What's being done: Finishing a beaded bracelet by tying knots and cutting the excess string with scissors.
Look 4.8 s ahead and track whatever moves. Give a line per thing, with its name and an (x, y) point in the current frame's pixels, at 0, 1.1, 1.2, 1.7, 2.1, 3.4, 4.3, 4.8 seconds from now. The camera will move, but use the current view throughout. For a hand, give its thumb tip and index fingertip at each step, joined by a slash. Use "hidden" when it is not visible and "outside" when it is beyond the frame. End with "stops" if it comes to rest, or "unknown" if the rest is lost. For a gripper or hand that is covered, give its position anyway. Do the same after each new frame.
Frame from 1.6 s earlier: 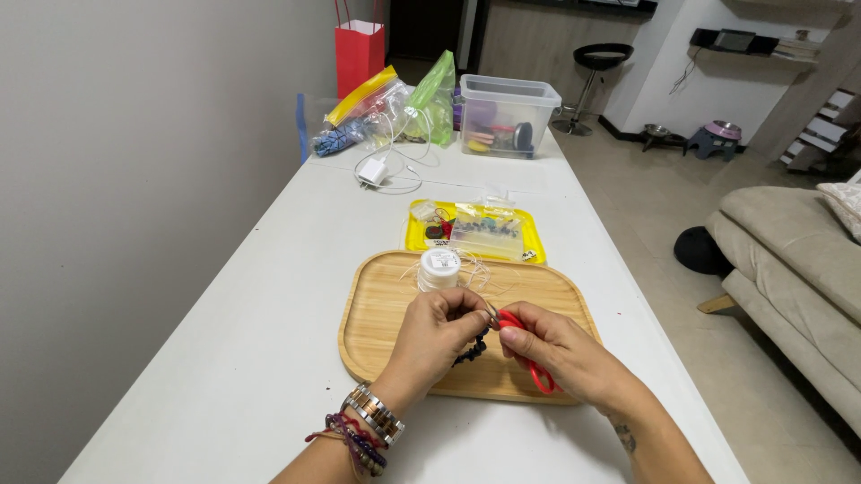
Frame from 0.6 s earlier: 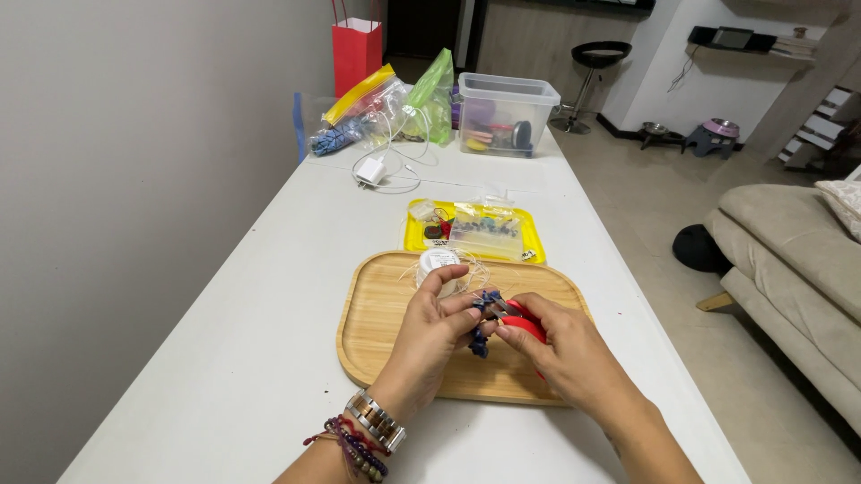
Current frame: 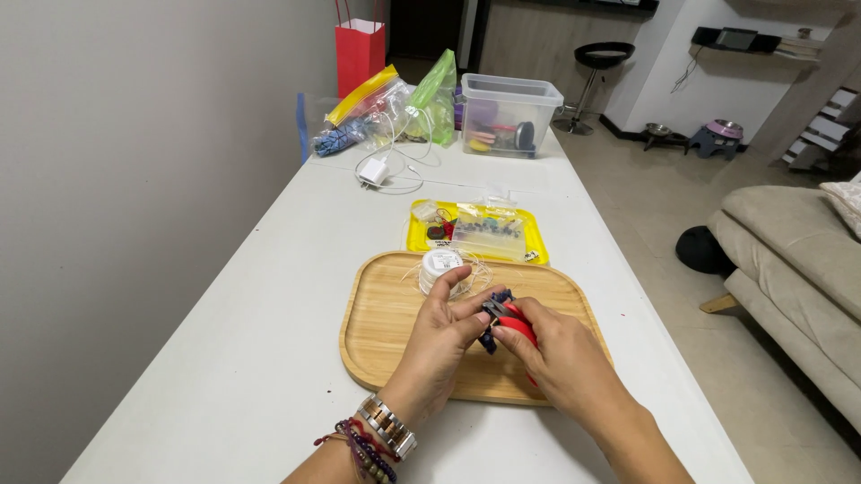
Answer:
red thread scissors: (518, 329) (549, 328) (542, 329) (545, 325) (557, 337) (530, 350) stops
blue beaded bracelet: (492, 320) (476, 308) (477, 308) (487, 332) (480, 328) (483, 351) stops
left hand: (487, 316)/(473, 270) (473, 305)/(459, 265) (478, 306)/(458, 259) (498, 319)/(474, 282) (485, 313)/(466, 261) (490, 328)/(477, 266) (487, 322)/(476, 261) (492, 330)/(481, 266)
right hand: (498, 329)/(506, 318) (518, 336)/(525, 312) (510, 337)/(518, 312) (502, 330)/(521, 282) (539, 323)/(525, 315) (507, 348)/(511, 331) (512, 352)/(519, 328) (506, 355)/(515, 333)

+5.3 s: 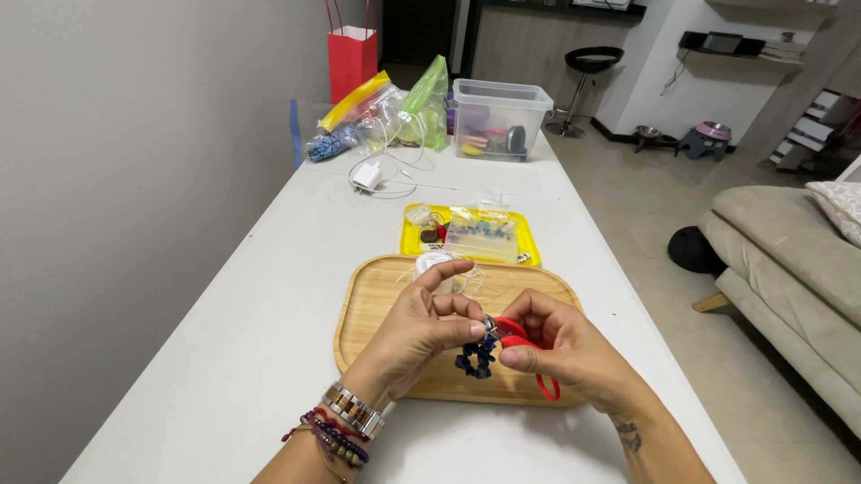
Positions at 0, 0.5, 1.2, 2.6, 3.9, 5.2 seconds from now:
red thread scissors: (525, 350) (528, 347) (520, 336) (504, 318) stops
blue beaded bracelet: (476, 350) (476, 350) (464, 343) (500, 354) (486, 331) (492, 320)
left hand: (484, 328)/(472, 266) (482, 328)/(472, 266) (473, 319)/(462, 285) (490, 335)/(492, 287) (482, 315)/(467, 289) (470, 300)/(467, 306)
right hand: (499, 355)/(506, 333) (503, 344)/(510, 334) (496, 354)/(511, 295) (498, 328)/(500, 333) (518, 335)/(513, 316) (523, 321)/(522, 314)

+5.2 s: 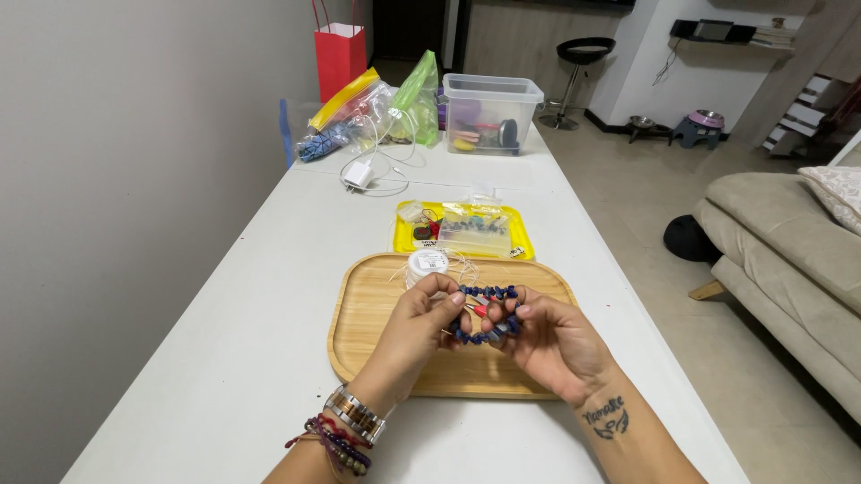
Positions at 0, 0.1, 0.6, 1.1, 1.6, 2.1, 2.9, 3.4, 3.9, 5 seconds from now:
red thread scissors: (490, 316) (490, 316) (490, 316) (516, 323) (541, 287) (516, 318) (499, 320) (501, 320) (499, 322) (506, 321)
blue beaded bracelet: (486, 315) (490, 314) (496, 306) (482, 334) (473, 327) (455, 300) (460, 295) (461, 295) (463, 295) (455, 307)
left hand: (463, 295)/(460, 301) (464, 301)/(462, 295) (489, 329)/(483, 322) (489, 318)/(491, 316) (483, 308)/(477, 300) (469, 296)/(459, 294) (450, 292)/(452, 301) (455, 291)/(451, 302) (453, 291)/(452, 301) (458, 289)/(454, 287)
right hand: (517, 315)/(515, 307) (513, 315)/(514, 305) (502, 323)/(512, 291) (503, 338)/(509, 299) (522, 290)/(520, 282) (490, 322)/(490, 305) (475, 319)/(480, 303) (477, 320)/(488, 310) (474, 321)/(481, 306) (477, 323)/(487, 298)

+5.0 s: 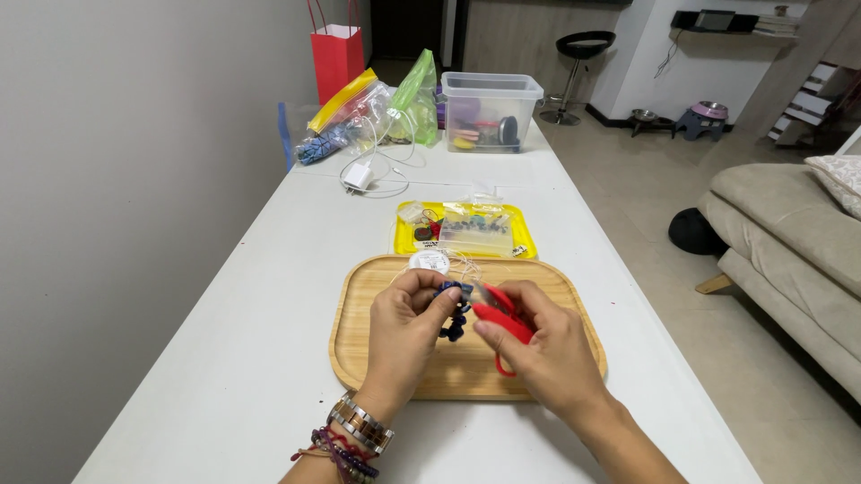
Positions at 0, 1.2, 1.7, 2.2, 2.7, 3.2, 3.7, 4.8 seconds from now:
red thread scissors: (506, 323) (515, 356) (515, 356) (515, 356) (518, 335) (580, 282) (595, 299) (595, 299)
blue beaded bracelet: (455, 309) (488, 321) (465, 308) (472, 314) (457, 322) (457, 322) (477, 315) (479, 306)
left hand: (458, 291)/(453, 289) (450, 291)/(455, 290) (387, 270)/(464, 276) (392, 274)/(470, 283) (391, 285)/(455, 297) (393, 283)/(454, 297) (482, 301)/(476, 283) (460, 304)/(445, 278)
right hand: (477, 325)/(487, 300) (504, 301)/(499, 281) (499, 306)/(494, 277) (480, 300)/(470, 285) (515, 340)/(511, 308) (576, 286)/(566, 273) (474, 313)/(482, 297) (496, 290)/(490, 294)

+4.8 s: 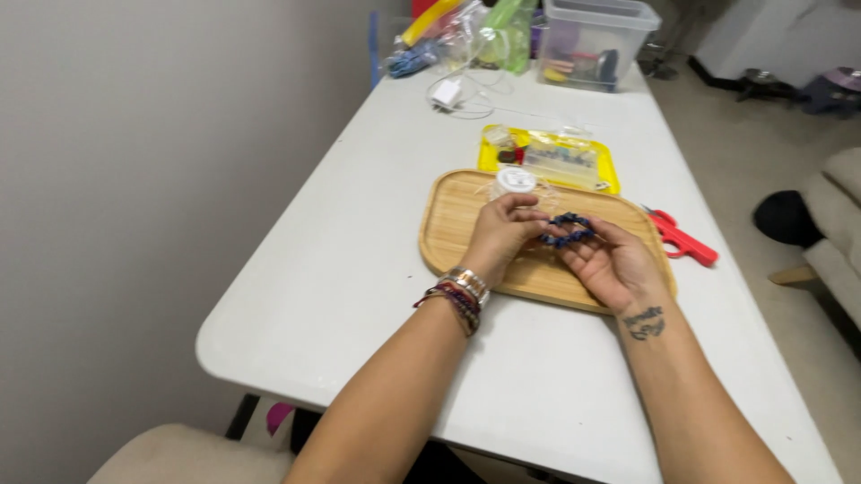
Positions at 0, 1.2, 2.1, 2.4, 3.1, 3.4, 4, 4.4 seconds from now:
blue beaded bracelet: (566, 230) (588, 260) (598, 269) (586, 272) (579, 270) (588, 273) stops
left hand: (549, 224)/(536, 201) (572, 270)/(586, 252) (571, 276)/(579, 275) (560, 267)/(563, 271) (543, 266)/(560, 272) (570, 262)/(570, 256) (576, 281)/(574, 276) (575, 285)/(573, 280)
right hand: (589, 216)/(581, 219) (592, 257)/(588, 230) (623, 282)/(591, 272) (616, 276)/(591, 277) (618, 280)/(599, 274) (631, 274)/(618, 253) (606, 290)/(594, 269) (598, 283)/(598, 277)

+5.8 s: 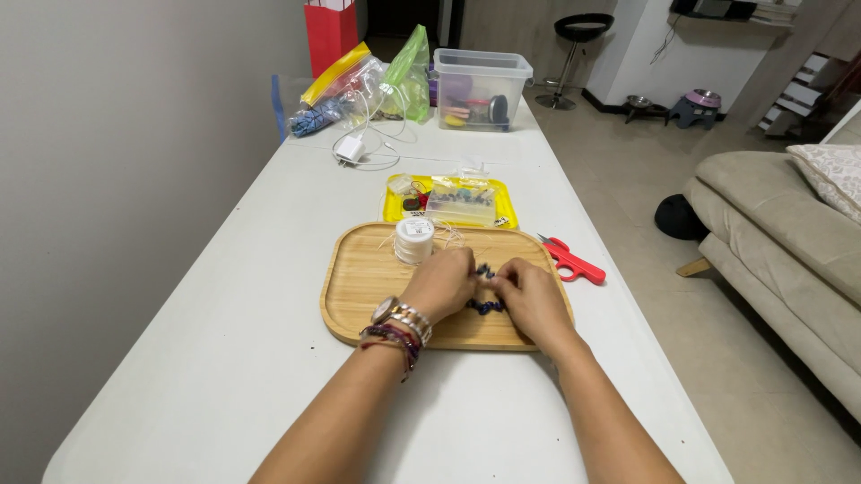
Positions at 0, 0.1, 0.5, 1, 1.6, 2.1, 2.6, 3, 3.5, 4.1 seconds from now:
blue beaded bracelet: (486, 289) (488, 274) (503, 277) (533, 321) (511, 270) (505, 278) (510, 287) (503, 286) (505, 287) (501, 295)
left hand: (479, 283)/(474, 284) (491, 270)/(486, 265) (498, 246)/(497, 242) (524, 281)/(533, 266) (508, 278)/(493, 257) (472, 278)/(475, 284) (477, 306)/(478, 290) (481, 301)/(482, 277) (476, 297)/(478, 288) (477, 313)/(481, 287)
right hand: (494, 283)/(497, 284) (497, 261)/(495, 259) (512, 272)/(501, 259) (447, 326)/(413, 218) (445, 232)/(450, 225) (472, 239)/(459, 235) (484, 244)/(474, 229) (462, 221)/(471, 208) (470, 221)/(467, 226) (449, 233)/(458, 216)

